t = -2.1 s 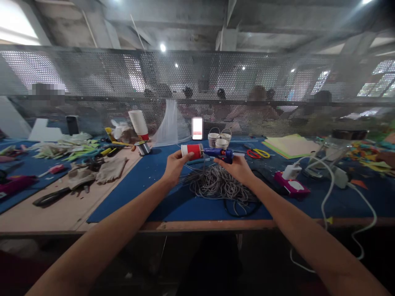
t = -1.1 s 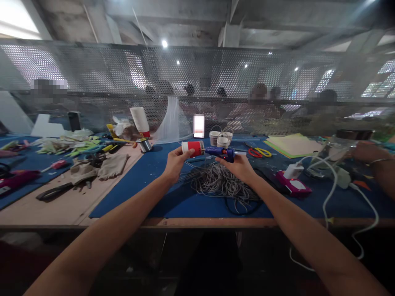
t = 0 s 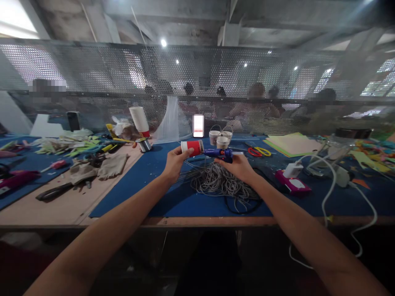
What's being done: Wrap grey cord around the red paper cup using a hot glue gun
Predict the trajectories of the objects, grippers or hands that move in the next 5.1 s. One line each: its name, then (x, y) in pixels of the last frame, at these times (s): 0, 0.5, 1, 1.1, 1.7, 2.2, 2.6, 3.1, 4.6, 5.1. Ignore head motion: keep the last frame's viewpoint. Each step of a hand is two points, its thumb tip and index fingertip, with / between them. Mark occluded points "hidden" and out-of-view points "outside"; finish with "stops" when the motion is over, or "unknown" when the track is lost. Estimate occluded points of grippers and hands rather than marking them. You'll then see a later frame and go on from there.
red paper cup: (192, 148) (192, 148) (192, 149) (192, 149) (196, 152) (195, 152) (196, 152) (195, 151) (199, 153) (201, 154)
blue hot glue gun: (221, 154) (221, 153) (222, 153) (222, 152) (229, 145) (240, 153) (238, 157) (244, 159) (244, 159) hidden
left hand: (193, 149)/(194, 146) (193, 148)/(193, 147) (194, 149)/(193, 147) (194, 149)/(194, 147) (196, 151)/(196, 149) (196, 152)/(195, 149) (196, 152)/(196, 150) (195, 150)/(195, 149) (201, 154)/(201, 153) (201, 155)/(202, 155)
right hand: (217, 160)/(218, 160) (217, 161)/(218, 159) (216, 160)/(218, 160) (217, 159)/(219, 160) (227, 150)/(230, 156) (239, 153)/(246, 163) (239, 156)/(248, 162) (209, 160)/(212, 161) (213, 149)/(213, 150) (215, 147)/(215, 148)

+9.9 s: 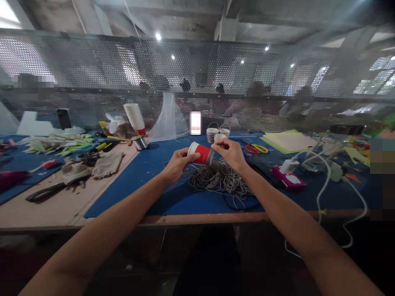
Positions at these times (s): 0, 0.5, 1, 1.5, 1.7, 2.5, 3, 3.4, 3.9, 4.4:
blue hot glue gun: hidden hidden (243, 156) (243, 156) (243, 156) (243, 156) (237, 155) (238, 143) (235, 130) (230, 139)
left hand: (200, 155)/(202, 153) (200, 154)/(201, 152) (198, 153)/(199, 150) (198, 152)/(199, 150) (196, 150)/(197, 148) (196, 150)/(197, 147) (197, 151)/(197, 148) (195, 150)/(196, 149) (195, 150)/(196, 148) (192, 147)/(193, 146)
right hand: (213, 146)/(214, 147) (214, 144)/(212, 146) (212, 150)/(211, 148) (214, 153)/(208, 146) (213, 153)/(209, 148) (237, 151)/(241, 153) (239, 159)/(246, 164) (241, 148)/(245, 153) (232, 140)/(238, 136) (224, 146)/(225, 148)

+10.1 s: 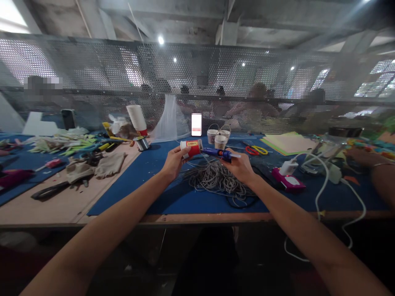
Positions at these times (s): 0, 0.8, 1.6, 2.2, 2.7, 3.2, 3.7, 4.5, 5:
blue hot glue gun: (220, 153) (223, 151) (228, 142) (235, 149) (235, 155) (247, 159) stops
left hand: (192, 147)/(192, 145) (194, 148)/(195, 147) (194, 148)/(195, 147) (190, 147)/(191, 146) (191, 146)/(192, 146) (192, 149)/(191, 147) (194, 148)/(194, 146) (200, 153)/(200, 154) (201, 155)/(200, 155)
right hand: (220, 159)/(223, 157) (221, 157)/(224, 154) (224, 148)/(226, 149) (234, 152)/(241, 160) (239, 152)/(243, 153) (203, 159)/(203, 155) (205, 157)/(203, 156) (209, 151)/(210, 150) (209, 152)/(208, 152)

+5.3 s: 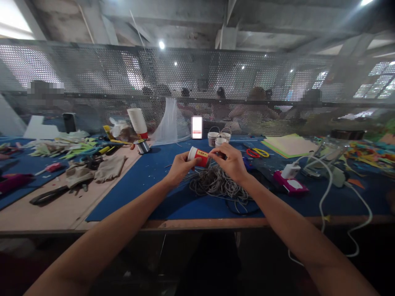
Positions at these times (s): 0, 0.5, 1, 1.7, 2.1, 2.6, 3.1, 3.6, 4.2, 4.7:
right hand: (211, 155)/(210, 155) (212, 154)/(211, 154) (212, 153)/(212, 154) (214, 153)/(213, 154) (214, 151)/(214, 153) (214, 151)/(214, 153) (214, 151)/(215, 152) (214, 151)/(215, 153) (215, 151)/(216, 153) (219, 147)/(215, 147)

